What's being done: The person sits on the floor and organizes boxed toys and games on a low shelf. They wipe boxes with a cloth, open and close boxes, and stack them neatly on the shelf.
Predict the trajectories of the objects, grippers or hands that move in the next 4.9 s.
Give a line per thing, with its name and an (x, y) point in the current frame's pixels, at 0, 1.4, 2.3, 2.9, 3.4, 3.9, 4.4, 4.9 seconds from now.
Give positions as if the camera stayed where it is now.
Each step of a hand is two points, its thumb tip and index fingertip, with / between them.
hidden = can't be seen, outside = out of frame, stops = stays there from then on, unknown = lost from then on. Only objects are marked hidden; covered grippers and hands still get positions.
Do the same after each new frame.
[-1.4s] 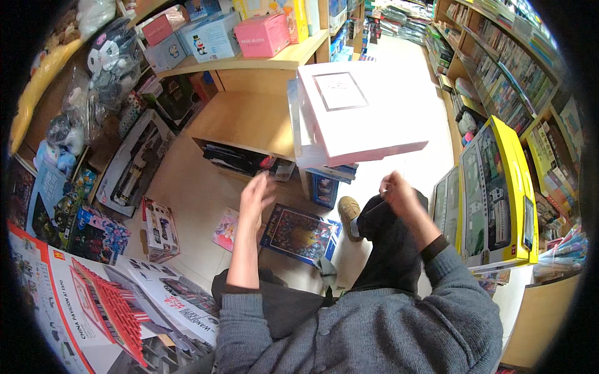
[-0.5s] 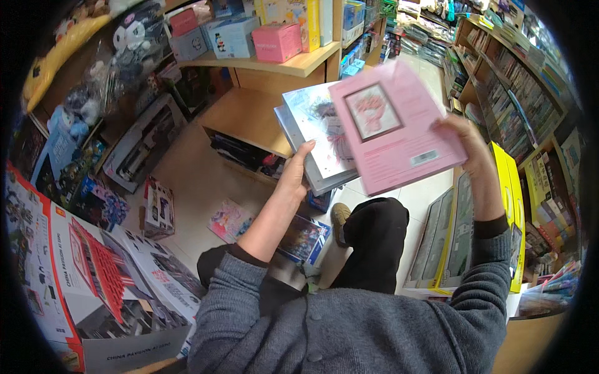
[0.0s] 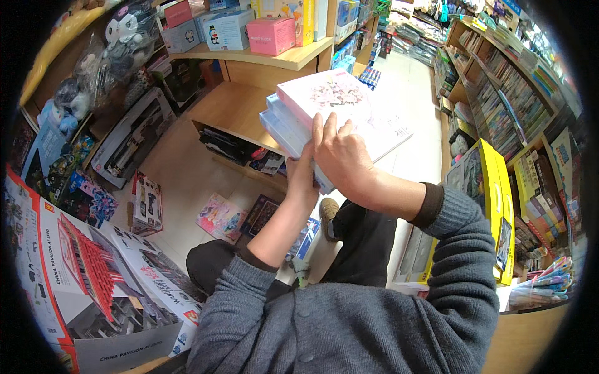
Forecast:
pink bouquet puzzle box: (342, 103) (233, 156) (280, 121) (283, 103) stops
light blue bouquet puzzle boxes: (288, 131) hidden hidden hidden hidden hidden (269, 127) (269, 127)
pink cartoon puzzle boxes: hidden (325, 119) (325, 119) (325, 119) (330, 120) (324, 123) (332, 136) (280, 180)
stack of small blue puzzle boxes: (313, 166) (313, 166) (313, 166) (313, 166) (313, 166) (312, 164) (321, 184) (278, 233)
left hand: (313, 141)/(313, 136) (198, 166)/(211, 163) (268, 94)/(273, 105) (257, 107)/(264, 116) (296, 120)/(291, 132) (295, 120)/(295, 128) (303, 142)/(304, 147) (239, 204)/(247, 201)
right hand: (330, 138)/(326, 112) (271, 161)/(258, 165) (266, 188)/(261, 188) (271, 183)/(266, 191) (356, 167)/(348, 169) (348, 150)/(329, 161) (356, 170)/(331, 172) (312, 202)/(293, 208)

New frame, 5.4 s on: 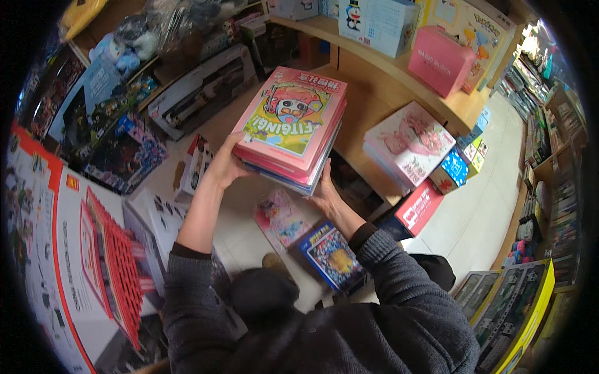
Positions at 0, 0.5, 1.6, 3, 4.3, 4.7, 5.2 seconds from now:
pink cartoon puzzle boxes: (290, 117) (311, 61) (315, 49) hidden (314, 51) (314, 51) (322, 48)
stack of small blue puzzle boxes: (295, 180) (314, 103) (320, 79) hidden (319, 81) (319, 81) (328, 78)
large blue and maroon puzzle boxes: (332, 257) (332, 257) (332, 257) (336, 258) (290, 163) (215, 129) (213, 152)
left hand: (242, 132)/(254, 131) (281, 67)/(282, 61) (290, 71)/(307, 76) (313, 262)/(314, 273) (235, 210)/(246, 206) (210, 189)/(217, 180) (197, 194)/(213, 188)
right hand: (332, 158)/(299, 160) (340, 107)/(317, 103) (340, 85)/(334, 87) (368, 258)/(378, 255) (330, 176)/(322, 172) (259, 142)/(268, 128) (279, 87)/(276, 76)

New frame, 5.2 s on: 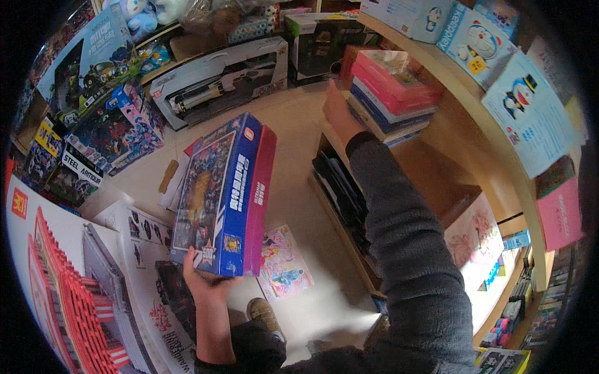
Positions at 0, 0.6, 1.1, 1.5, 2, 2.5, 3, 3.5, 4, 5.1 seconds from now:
light blue bouquet puzzle boxes: (434, 263) (434, 263) (434, 263) (434, 263) (434, 263) (434, 263) (434, 263) (434, 263) (434, 263) (446, 276)
pink cartoon puzzle boxes: (395, 79) (403, 87) (405, 95) (425, 116) (448, 157) (448, 152) (448, 152) (439, 146) (427, 116) (450, 139)
stack of small blue puzzle boxes: (388, 120) (392, 126) (391, 137) (407, 158) (427, 186) (419, 190) (419, 190) (419, 184) (420, 163) (428, 172)
large blue and maroon puzzle boxes: (220, 194) (237, 194) (264, 193) (259, 192) (275, 182) (363, 106) (367, 109) (356, 115) stops
left hand: (187, 246)/(210, 236) (199, 241)/(221, 230) (222, 240)/(237, 231) (219, 238)/(237, 230) (232, 223)/(249, 209) (323, 109)/(326, 113) (337, 136)/(316, 133) (397, 157)/(390, 163) (386, 138)/(400, 132) (428, 198)/(423, 196)
right hand: (323, 110)/(324, 94) (325, 109)/(332, 96) (328, 103)/(334, 93) (340, 114)/(346, 105) (361, 138)/(366, 131) (396, 327)/(389, 309) (425, 288)/(430, 266) (470, 161)/(449, 159) (451, 152)/(422, 149) (474, 259)/(464, 254)

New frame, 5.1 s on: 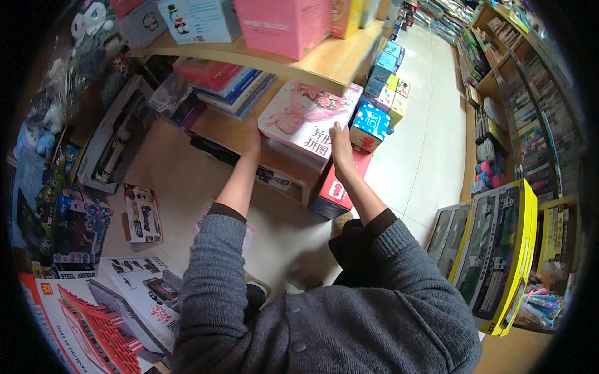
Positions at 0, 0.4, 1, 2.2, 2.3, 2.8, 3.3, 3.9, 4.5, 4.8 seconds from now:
pink bouquet puzzle box: (307, 117) (312, 117) (303, 144) (301, 152) (303, 150) (306, 143) (297, 153) (345, 143) (348, 157) (338, 117)
light blue bouquet puzzle boxes: (295, 154) (296, 154) (315, 199) (268, 205) (250, 202) stops
left hand: (251, 110)/(261, 109) (264, 113)/(267, 113) (275, 175)/(281, 173) (220, 142)/(234, 138) (222, 129)/(245, 129) (220, 137)/(238, 137) (290, 167)/(288, 164) (305, 196)/(283, 178) (334, 179)/(327, 173) (323, 137)/(325, 134)
right hand: (336, 124)/(336, 125) (334, 128)/(329, 131) (339, 149)/(329, 150) (390, 142)/(368, 148) (380, 156)/(358, 162) (377, 136)/(360, 135) (346, 139)/(346, 144) (403, 148)/(395, 139) (404, 164)/(402, 150) (387, 111)/(385, 100)

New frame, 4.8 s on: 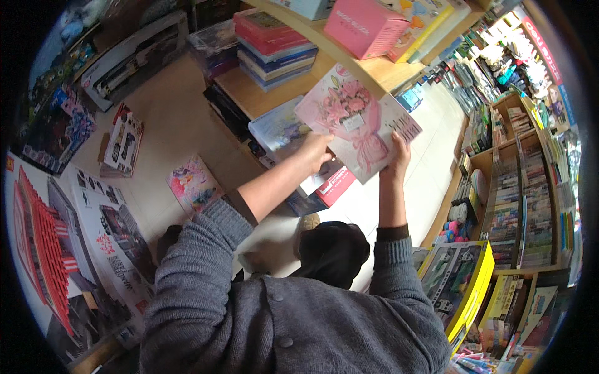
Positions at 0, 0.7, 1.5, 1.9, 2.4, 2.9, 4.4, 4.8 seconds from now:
pink bouquet puzzle box: (356, 122) (344, 107) (347, 111) (344, 98) (344, 98) (341, 93) (332, 68) (332, 68)
light blue bouquet puzzle boxes: (284, 136) (284, 136) (284, 136) (300, 144) (309, 135) (310, 134) (276, 123) (276, 123)
left hand: (333, 134)/(335, 134) (332, 107)/(329, 103) (325, 111)/(316, 101) (281, 143)/(266, 146) (292, 135)/(271, 142) (310, 155)/(283, 150) (250, 17)/(255, 19) (256, 26)/(253, 31)
right hand: (396, 135)/(396, 127) (360, 97)/(376, 94) (371, 107)/(395, 108) (366, 144)/(382, 135) (354, 157)/(367, 144) (370, 92)/(381, 83) (304, 45)/(302, 62) (302, 34)/(292, 47)

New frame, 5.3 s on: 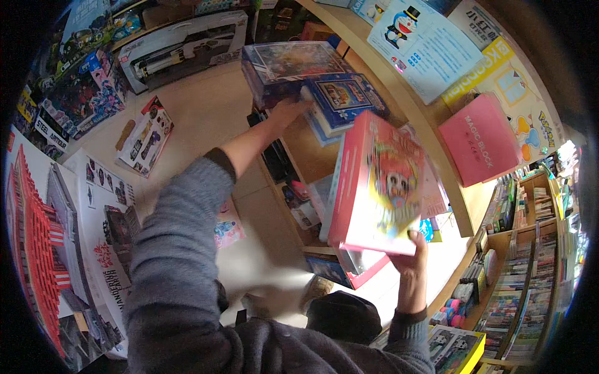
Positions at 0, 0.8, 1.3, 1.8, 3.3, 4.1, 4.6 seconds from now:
pink cartoon puzzle boxes: (382, 184) (387, 208) (384, 210) (380, 216) (379, 221) stops
stack of small blue puzzle boxes: (342, 105) (343, 115) (344, 118) (344, 119) (346, 122) (318, 128) (321, 132)
left hand: (311, 97)/(310, 100) (310, 93)/(309, 94) (318, 100)/(308, 106) (334, 108)/(322, 109) (325, 117)/(327, 120) (297, 132)/(290, 135) (299, 133)/(281, 136)
right hand: (415, 232)/(395, 221) (410, 256)/(395, 240) (406, 254)/(393, 241) (402, 252)/(413, 233) (369, 113)/(353, 123) (337, 113)/(329, 128) (353, 113)/(358, 115)

